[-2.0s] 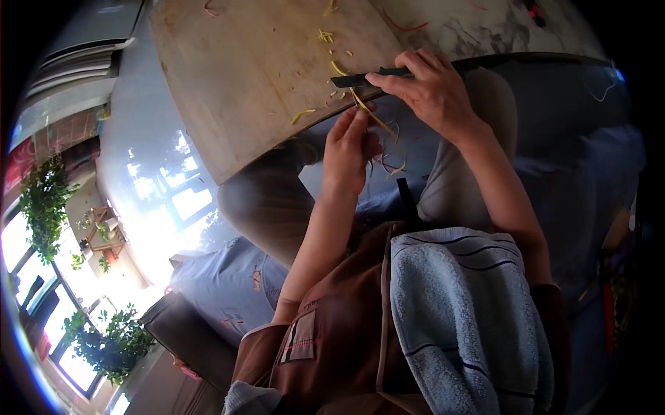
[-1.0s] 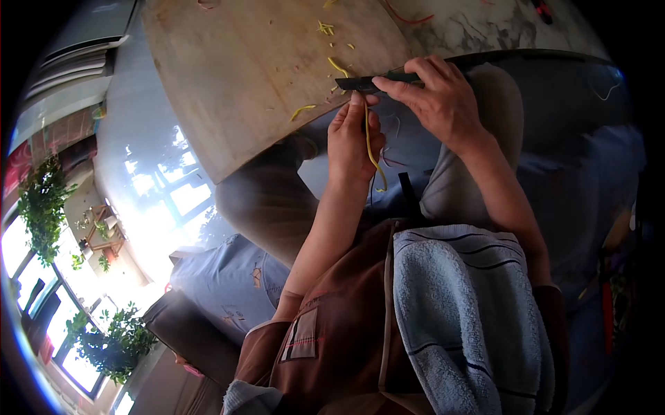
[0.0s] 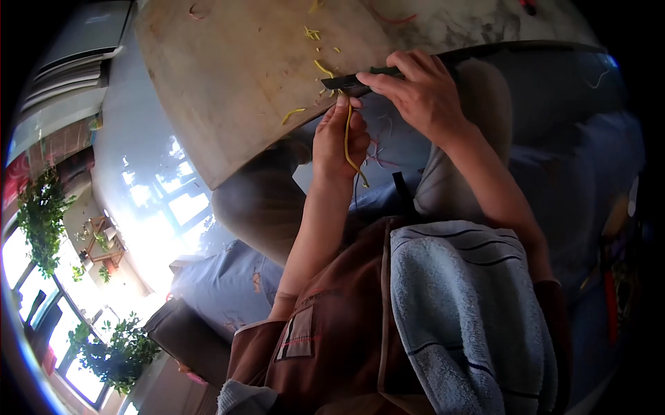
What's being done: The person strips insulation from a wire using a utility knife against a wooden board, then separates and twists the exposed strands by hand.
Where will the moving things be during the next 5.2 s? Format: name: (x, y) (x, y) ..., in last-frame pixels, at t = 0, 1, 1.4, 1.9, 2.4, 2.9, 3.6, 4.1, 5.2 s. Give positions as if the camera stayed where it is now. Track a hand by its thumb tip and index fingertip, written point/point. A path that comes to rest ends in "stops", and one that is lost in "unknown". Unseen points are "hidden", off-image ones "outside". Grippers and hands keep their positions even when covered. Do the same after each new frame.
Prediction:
green utility knife: (376, 75) (373, 66) (365, 62) (366, 69) (367, 71) (371, 52) (371, 82) (368, 73) (366, 69)
short yellow insulated wire: (347, 140) (340, 136) (337, 136) (338, 137) (339, 138) (331, 137) (354, 153) (349, 154) (346, 142)
left hand: (339, 97)/(354, 103) (337, 97)/(351, 104) (336, 99)/(350, 106) (336, 97)/(350, 106) (337, 96)/(350, 106) (336, 98)/(347, 109) (337, 103)/(350, 107) (331, 105)/(341, 111) (332, 99)/(340, 102)
right hand: (388, 86)/(368, 75) (385, 75)/(364, 65) (380, 67)/(362, 60) (385, 76)/(367, 69) (383, 78)/(365, 68) (373, 65)/(348, 60) (382, 92)/(358, 83) (375, 85)/(354, 79) (380, 78)/(347, 73)

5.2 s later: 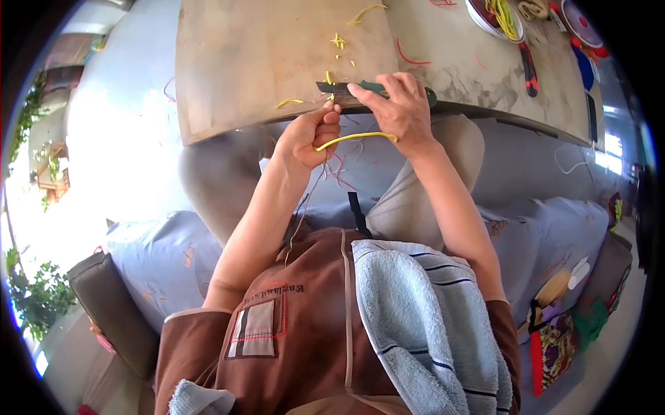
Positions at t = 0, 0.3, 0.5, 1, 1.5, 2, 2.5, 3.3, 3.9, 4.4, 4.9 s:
green utility knife: (372, 89) (374, 91) (373, 89) (375, 83) (369, 90) (367, 58) (372, 89) (365, 85) (354, 40) (362, 40) (362, 40)
short yellow insulated wire: (327, 144) (324, 143) (320, 141) (320, 141) (320, 144) (317, 139) (319, 145) (315, 136) (321, 144) (301, 111) (284, 147)
left hand: (330, 104)/(337, 109) (330, 104)/(335, 107) (330, 102)/(335, 107) (327, 104)/(334, 106) (327, 103)/(333, 107) (328, 104)/(335, 107) (328, 104)/(336, 108) (328, 104)/(337, 105) (329, 105)/(337, 108) (266, 70)/(283, 64) (241, 103)/(250, 91)
right hand: (379, 101)/(356, 87) (378, 105)/(358, 90) (376, 105)/(359, 89) (381, 97)/(366, 83) (375, 103)/(360, 89) (369, 70)/(361, 54) (377, 104)/(363, 87) (365, 103)/(353, 88) (357, 51)/(356, 42) (334, 116)/(338, 105) (319, 161)/(322, 145)

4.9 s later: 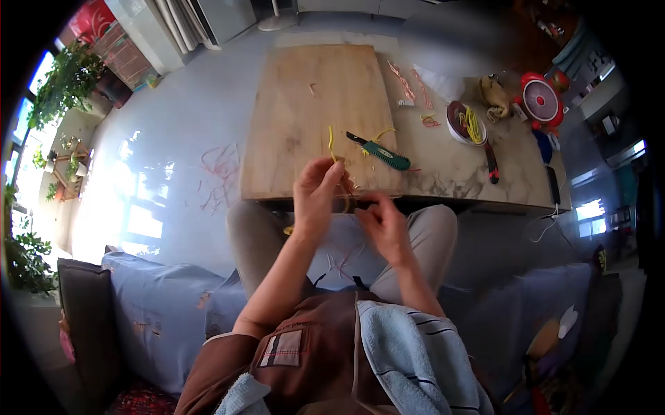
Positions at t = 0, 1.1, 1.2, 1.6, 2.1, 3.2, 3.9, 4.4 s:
short yellow insulated wire: (347, 197) (388, 254) (381, 244) (369, 239) hidden (390, 207) (369, 204) (370, 213)
left hand: (337, 165)/(340, 161) (78, 231)/(86, 241) (128, 173)/(132, 170) (332, 239)/(350, 212) (318, 330)/(306, 333) (373, 184)/(380, 195) (369, 184)/(378, 190) (372, 193)/(378, 196)
right hand: (361, 212)/(364, 203) (409, 261)/(407, 254) (399, 252)/(401, 245) (393, 245)/(386, 238) (414, 303)/(409, 300) (391, 225)/(386, 222) (374, 224)/(378, 213) (347, 242)/(355, 230)

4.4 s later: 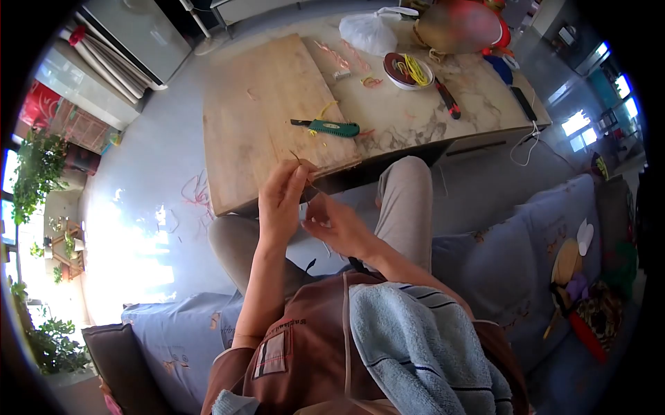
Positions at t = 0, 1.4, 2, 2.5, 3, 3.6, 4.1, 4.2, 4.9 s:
green utility knife: (327, 127) (327, 127) (327, 127) (327, 127) (327, 127) (327, 127) (400, 62) (416, 81) (391, 110)
short yellow insulated wire: (312, 187) (325, 188) (330, 175) (333, 174) (350, 155) hidden hidden hidden hidden
left hand: (300, 167)/(310, 168) (334, 187)/(333, 189) (333, 177)/(343, 174) (332, 179)/(342, 182) (313, 163)/(311, 154) (341, 179)/(329, 149) (342, 129)/(331, 111) (266, 141)/(261, 123) (235, 110)/(222, 106)
right hand: (303, 221)/(308, 208) (340, 204)/(336, 203) (335, 196)/(335, 184) (340, 196)/(333, 187) (355, 159)/(349, 157) (338, 100)/(338, 90) (403, 75)/(406, 64) (420, 94)/(421, 84) (392, 121)/(397, 106)

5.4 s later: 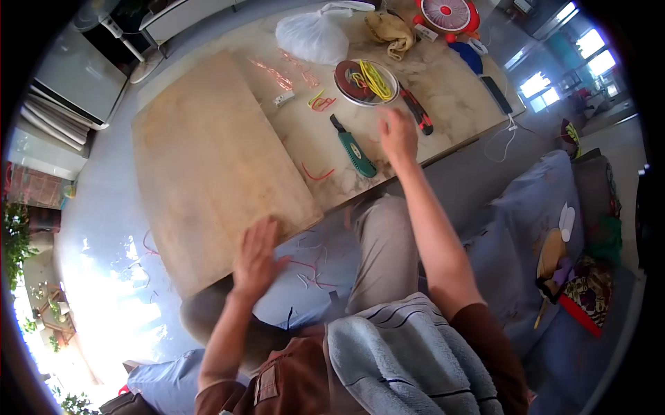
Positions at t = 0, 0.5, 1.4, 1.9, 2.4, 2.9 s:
coil of yellow wire: (375, 80) (382, 64) (338, 282) (327, 266) (402, 104) (382, 78)
left hand: (283, 258)/(272, 222) (156, 252)/(148, 241) (336, 301)/(334, 264) (323, 275)/(322, 253) (293, 134)/(291, 128) (317, 106)/(312, 102)
right hand: (380, 122)/(382, 111) (382, 83)/(388, 75) (363, 293)/(359, 271) (348, 289)/(351, 269) (400, 111)/(402, 99) (392, 123)/(390, 113)

